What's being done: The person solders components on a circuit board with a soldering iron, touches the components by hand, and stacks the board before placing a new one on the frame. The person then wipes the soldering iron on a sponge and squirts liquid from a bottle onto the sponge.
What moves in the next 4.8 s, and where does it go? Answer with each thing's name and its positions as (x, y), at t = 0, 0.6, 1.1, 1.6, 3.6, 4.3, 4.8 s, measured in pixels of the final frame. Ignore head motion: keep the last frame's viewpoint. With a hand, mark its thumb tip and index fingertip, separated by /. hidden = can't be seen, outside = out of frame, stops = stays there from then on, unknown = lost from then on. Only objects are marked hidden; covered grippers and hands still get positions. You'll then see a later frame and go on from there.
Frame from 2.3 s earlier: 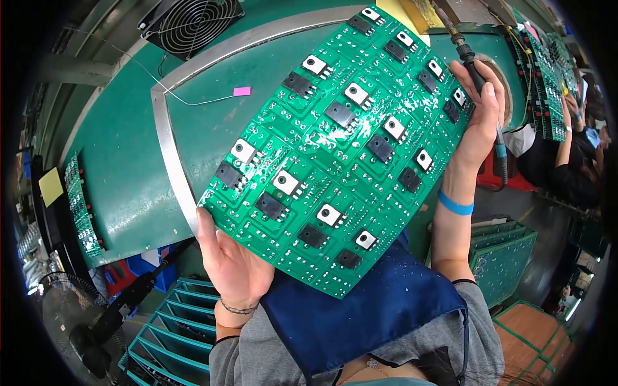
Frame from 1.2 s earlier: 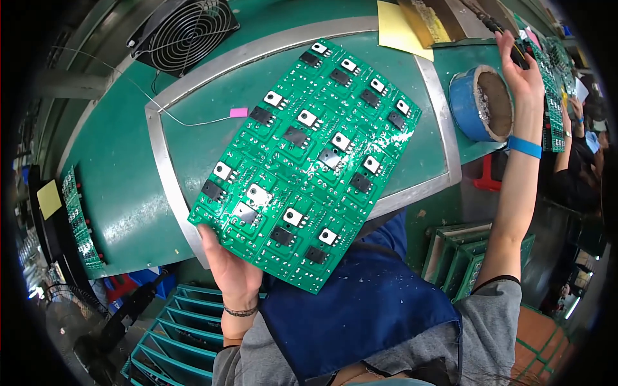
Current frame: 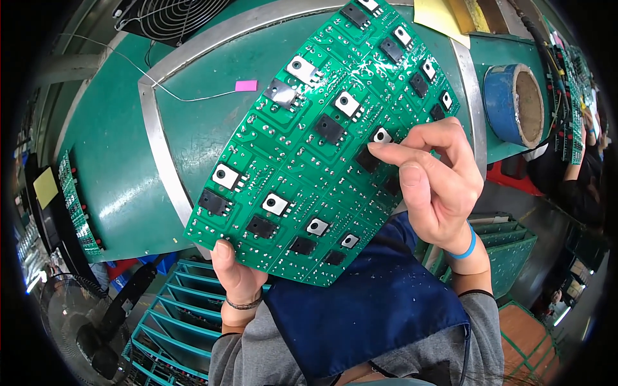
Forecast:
green circuit board: (333, 154) (335, 153) (333, 153) (332, 154) (330, 143) (328, 141) (326, 141)
right hand: (404, 162)/(382, 140) (401, 143)/(382, 140) (400, 148)/(375, 141) (415, 139)/(389, 141) (448, 71)/(431, 43) (433, 93)/(431, 68) (440, 87)/(426, 71)

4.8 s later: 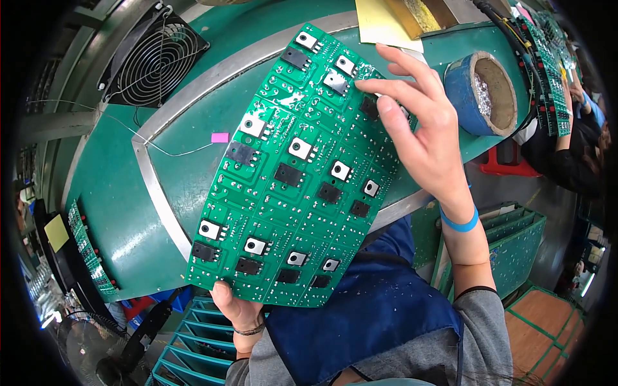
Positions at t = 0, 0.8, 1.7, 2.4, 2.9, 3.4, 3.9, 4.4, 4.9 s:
green circuit board: (300, 174) (296, 172) (287, 172) (265, 168) (285, 178) (297, 173) (296, 174) (288, 181) (256, 196)
left hand: (212, 288)/(220, 243) (199, 264)/(212, 229) (178, 258)/(201, 222) (163, 250)/(180, 210) unknown
right hand: (387, 104)/(371, 92) (421, 114)/(415, 104) (415, 128)/(412, 107) (428, 139)/(421, 110) (435, 127)/(431, 97) (455, 125)/(457, 98) (462, 133)/(463, 111) (458, 144)/(461, 124) (431, 177)/(434, 157)

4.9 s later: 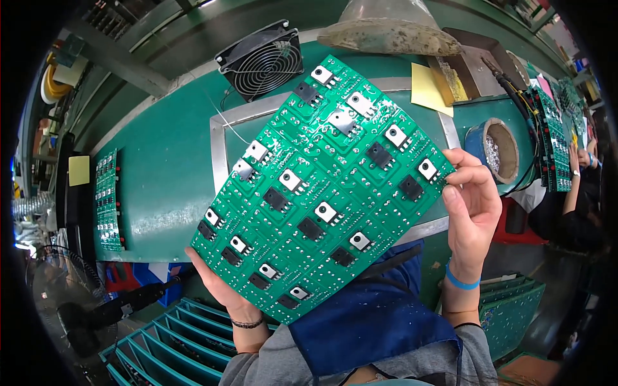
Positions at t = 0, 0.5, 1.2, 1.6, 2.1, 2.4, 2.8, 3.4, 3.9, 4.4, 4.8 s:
green circuit board: (309, 198) (284, 208) (255, 220) (168, 218) (108, 201) (111, 196) (102, 199) stops
left hand: (191, 247)/(213, 216) (185, 252)/(205, 222) (177, 258)/(195, 231) (123, 278)/(127, 251) (91, 249)/(92, 228) (90, 241)/(96, 228) (101, 225)/(96, 226) (335, 169)/(339, 153) (323, 165)/(322, 154) (327, 169)/(326, 160) (331, 162)/(328, 154)
right hand: (448, 191)/(451, 176) (426, 199)/(428, 187) (397, 216)/(402, 201) (381, 191)/(378, 177) (428, 196)/(426, 191) (446, 194)/(444, 190) (501, 183)/(495, 179) (571, 188)/(566, 183) (564, 182)/(560, 179) (567, 181)/(565, 173) (585, 195)/(585, 182)

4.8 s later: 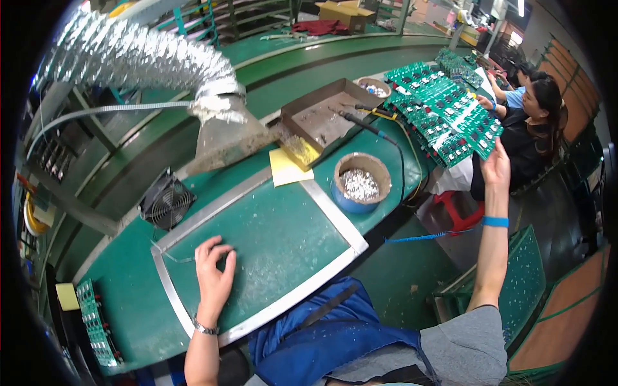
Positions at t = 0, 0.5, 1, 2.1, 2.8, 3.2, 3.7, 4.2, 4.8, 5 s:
green circuit board: (444, 114) (275, 262) (265, 257) stops
soldering iron: (363, 124) (363, 124) (363, 124) (368, 113) (321, 151) (304, 168) (364, 115) (329, 122) stops
solder wire with pink tag: (176, 260) (176, 260) (176, 260) (118, 283) (189, 251) (183, 250) (188, 248) stops
left hand: (233, 255)/(230, 251) (183, 286)/(208, 275) (187, 277)/(184, 273) (155, 292)/(155, 287) (190, 262)/(189, 259) (185, 258)/(184, 255) (187, 256)/(187, 255) stops
right hand: (498, 138)/(490, 128) (377, 215)/(355, 205) (320, 201)/(304, 197) (389, 111)/(385, 115) (333, 141)/(333, 138) (327, 166)/(318, 156) (391, 107)/(376, 112) (328, 125)/(321, 128) (309, 136)/(304, 126) (309, 128)/(311, 116)

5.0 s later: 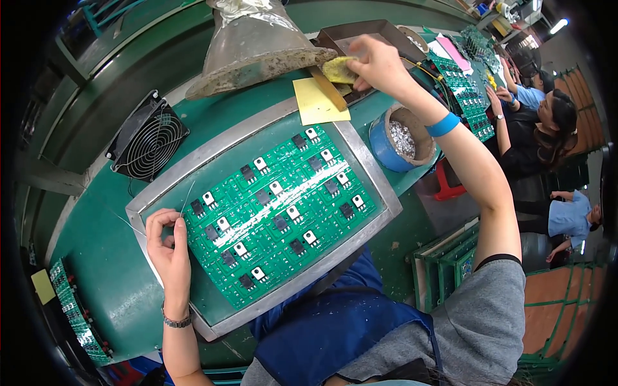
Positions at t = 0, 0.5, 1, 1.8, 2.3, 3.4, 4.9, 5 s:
yellow sponge: (340, 70) (337, 82) (341, 87) stops
plastic squeeze bottle: hidden hidden hidden hidden hidden (404, 75) (411, 80) (413, 92)
right hand: (348, 61)/(351, 49) (348, 88)/(350, 81) (389, 13)/(393, 10) unknown

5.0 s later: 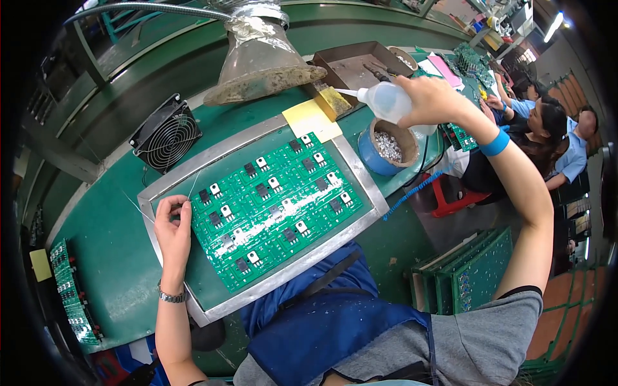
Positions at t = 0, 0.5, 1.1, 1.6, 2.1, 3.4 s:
soldering iron: (384, 77) (384, 77) (384, 77) (384, 77) (384, 77) (366, 97)
solder wire with pink tag: (189, 197) (192, 197) (195, 205) (195, 195) (174, 206) (194, 205)
plastic squeeze bottle: (398, 104) (442, 70) hidden hidden hidden hidden
left hand: (188, 203)/(186, 202) (192, 205)/(189, 202) (194, 211)/(193, 209) (192, 205)/(191, 203) (174, 213)/(175, 209) (192, 214)/(193, 211)
right hand: (406, 123)/(403, 89) (459, 75)/(430, 62) unknown

